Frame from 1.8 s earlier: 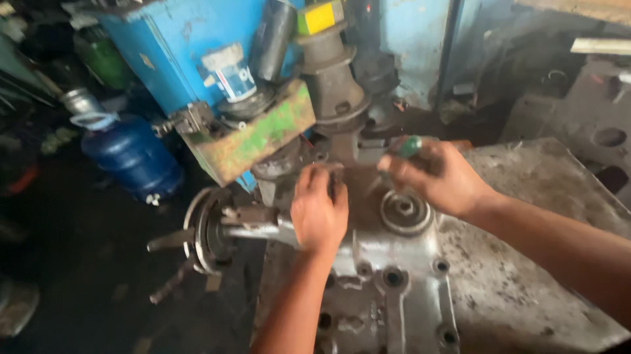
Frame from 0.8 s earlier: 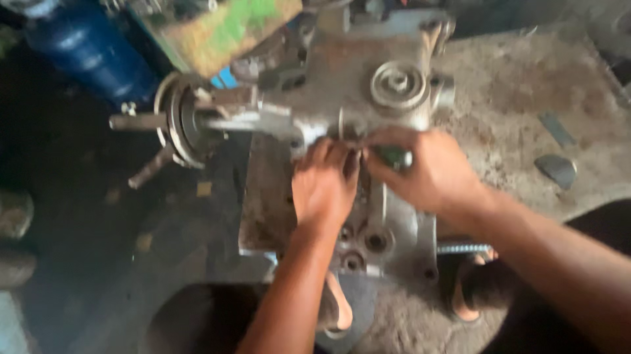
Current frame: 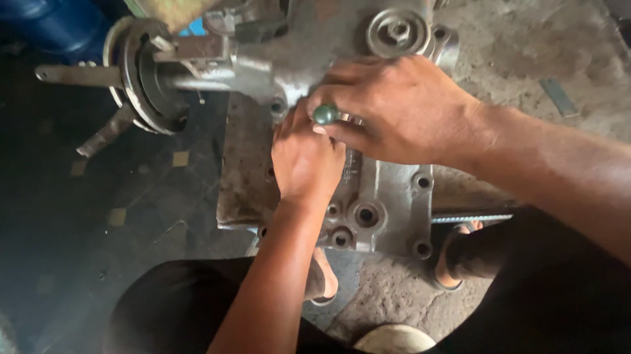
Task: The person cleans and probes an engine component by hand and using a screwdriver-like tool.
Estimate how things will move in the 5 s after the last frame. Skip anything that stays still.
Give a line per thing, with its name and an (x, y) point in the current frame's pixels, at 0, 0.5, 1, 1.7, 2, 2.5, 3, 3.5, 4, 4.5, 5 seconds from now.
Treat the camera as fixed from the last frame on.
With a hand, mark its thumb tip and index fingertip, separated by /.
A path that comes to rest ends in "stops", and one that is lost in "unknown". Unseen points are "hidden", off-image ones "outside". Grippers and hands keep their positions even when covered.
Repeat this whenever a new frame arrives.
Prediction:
green-handled screwdriver: (326, 116) (321, 58) (332, 66) (330, 53) (341, 61) (355, 48) (361, 47) (342, 69) (351, 64) stops
dark cleaning rag: (330, 116) (330, 116) (335, 122) (326, 113) (330, 106) (334, 88) (339, 95) (334, 97) stops
left hand: (335, 132)/(327, 107) (350, 118)/(334, 115) (351, 120)/(335, 107) (353, 108)/(335, 106) (351, 110)/(336, 117) (355, 103)/(325, 100) (349, 109)/(339, 92) (350, 95)/(325, 95) (346, 107)/(327, 98) (350, 105)/(329, 99) (354, 103)/(333, 93)
right hand: (325, 132)/(319, 109) (315, 82)/(349, 75) (329, 88)/(351, 78) (325, 70)/(348, 59) (332, 78)/(355, 75) (347, 69)/(368, 76) (352, 60)/(361, 77) (334, 91)/(355, 75) (340, 93)/(361, 76) (337, 87)/(358, 74) (337, 84)/(361, 77)

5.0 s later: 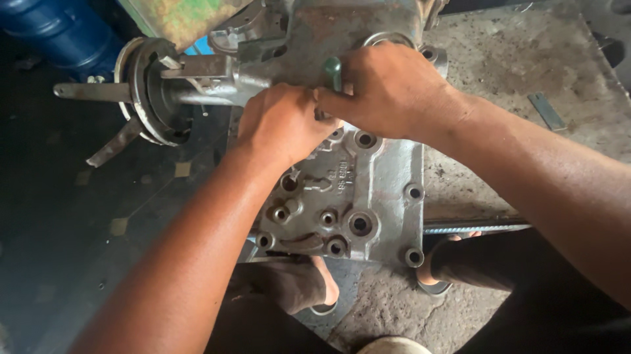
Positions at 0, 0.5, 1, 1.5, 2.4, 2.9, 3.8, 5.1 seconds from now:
green-handled screwdriver: (334, 78) (339, 79) (331, 61) (342, 67) outside outside (378, 6) (337, 123)
dark cleaning rag: (321, 114) (321, 113) (322, 113) (323, 112) (275, 88) (336, 150) (314, 190) (346, 158)
left hand: (341, 116)/(323, 107) (339, 116)/(320, 106) (350, 121)/(324, 115) (345, 113)/(315, 121) (306, 64)/(279, 76) (346, 156)/(334, 129) (347, 157)/(338, 156) (365, 151)/(348, 155)
right hand: (324, 99)/(346, 93) (327, 101)/(356, 92) (320, 79)/(341, 99) (325, 85)/(335, 100) (372, 10)/(366, 25) (372, 5)/(374, 20) (359, 17)/(367, 43) (339, 136)/(367, 127)

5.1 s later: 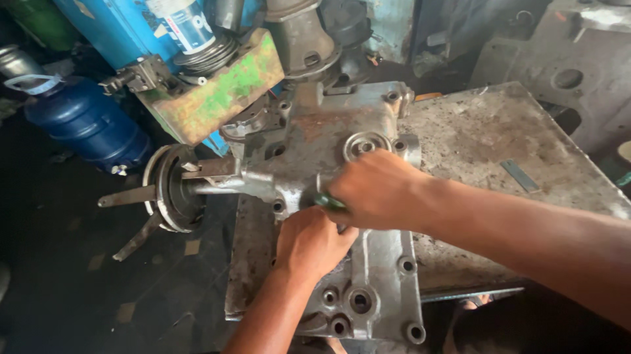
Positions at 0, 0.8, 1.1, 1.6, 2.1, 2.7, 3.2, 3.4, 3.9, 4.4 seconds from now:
green-handled screwdriver: (330, 204) (345, 114) (353, 96) (344, 168) (343, 171) (345, 191) (338, 177) (338, 169) (360, 175) (351, 163)
dark cleaning rag: (341, 229) (297, 155) (269, 152) (335, 226) stops
left hand: (357, 223)/(343, 226) (315, 143)/(295, 141) (285, 137)/(267, 140) (348, 232)/(337, 212) (353, 231)/(337, 211) (354, 228)/(334, 204) (358, 227)/(339, 210) stops
right hand: (333, 215)/(356, 205) (336, 106)/(329, 127) (357, 65)/(348, 88) (334, 180)/(350, 187) (336, 188)/(358, 198) (339, 209)/(354, 197) (329, 188)/(360, 181) (334, 184)/(357, 181) (350, 169)/(364, 187) (342, 177)/(377, 181)

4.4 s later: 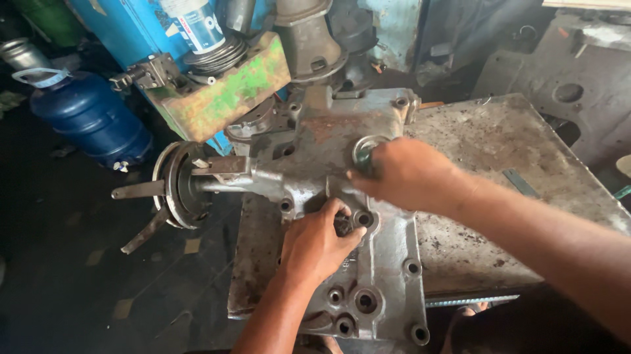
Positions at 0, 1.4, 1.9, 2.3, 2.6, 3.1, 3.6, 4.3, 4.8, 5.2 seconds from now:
green-handled screwdriver: (363, 165) (393, 121) (430, 118) (427, 153) (427, 161) (429, 165) (431, 165) (332, 194) (318, 193) (313, 189)
dark cleaning rag: (343, 224) (412, 216) (401, 213) (394, 210) (399, 215) (398, 219) (394, 218) (260, 216) (267, 262) (278, 217)
left hand: (364, 231)/(344, 212) (422, 214)/(417, 204) (401, 212)/(394, 221) (403, 217)/(385, 209) (403, 224)/(389, 208) (407, 221)/(389, 210) (405, 221)/(387, 210) (269, 220)/(265, 207) (287, 220)/(281, 215) (288, 215)/(280, 203)
right hand: (354, 178)/(387, 184) (385, 114)/(386, 122) (411, 122)/(409, 132) (418, 147)/(425, 163) (418, 159)/(418, 175) (414, 174)/(419, 182) (418, 175)/(428, 182) (321, 207)/(315, 194) (312, 203)/(314, 194) (300, 200)/(304, 192)

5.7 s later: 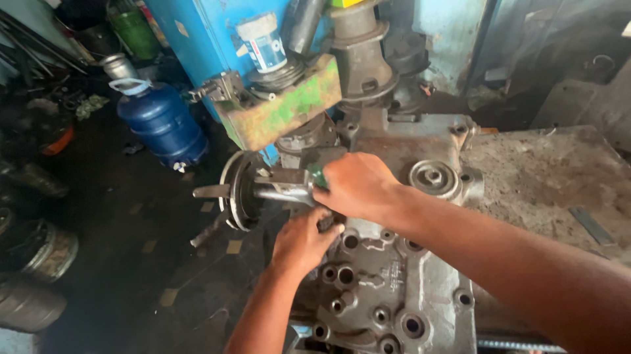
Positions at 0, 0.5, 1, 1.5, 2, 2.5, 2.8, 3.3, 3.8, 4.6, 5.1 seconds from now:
green-handled screwdriver: (319, 181) (340, 193) (343, 218) (325, 237) (346, 238) (357, 246) (350, 250) (319, 238) (343, 266) (353, 210) (361, 186)
dark cleaning rag: (324, 224) (325, 231) (301, 287) (291, 295) (300, 288) (303, 289) (303, 290) (305, 290) (306, 289) (302, 287) (324, 272)
left hand: (343, 228)/(327, 213) (337, 236)/(326, 219) (334, 247)/(326, 243) (325, 258)/(328, 267) (331, 248)/(321, 247) (332, 247)/(321, 242) (332, 247)/(322, 245) (329, 248)/(316, 246) (329, 246)/(324, 245) (331, 247)/(317, 241) (341, 196)/(338, 204)
right hand: (318, 194)/(336, 191) (328, 195)/(347, 197) (333, 228)/(347, 237) (313, 254)/(326, 262) (339, 253)/(348, 251) (349, 254)/(346, 257) (339, 260)/(335, 252) (316, 253)/(334, 248) (342, 278)/(332, 258) (345, 203)/(344, 209) (349, 172)/(346, 186)

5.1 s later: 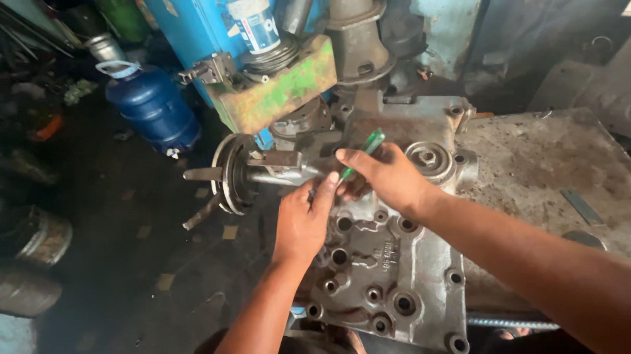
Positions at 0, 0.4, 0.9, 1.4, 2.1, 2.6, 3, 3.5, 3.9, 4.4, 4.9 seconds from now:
green-handled screwdriver: (355, 165) (394, 164) (445, 268) (432, 263) outside (397, 236) (428, 259) (429, 256) (429, 264) (448, 264) (420, 252)
dark cleaning rag: (317, 251) (326, 233) (380, 288) (378, 284) (378, 286) (387, 280) (383, 281) (381, 282) (386, 287) (381, 282) (380, 280)
left hand: (335, 175)/(332, 185) (352, 229)/(335, 228) (391, 297)/(382, 281) (387, 290)/(377, 276) (390, 288)/(379, 281) (398, 291)/(383, 270) (397, 288)/(383, 277) (392, 290)/(380, 280) (389, 294)/(380, 285) (389, 292)/(381, 273) (395, 291)/(383, 273)
right hand: (344, 151)/(340, 166) (375, 166)/(374, 175) (426, 271)/(427, 267) (415, 263)/(416, 269) (427, 348)/(410, 319) (393, 256)/(421, 265) (405, 260)/(405, 280) (411, 267)/(415, 272) (414, 278)/(410, 277) (432, 262)/(420, 265) (402, 273)/(416, 287)

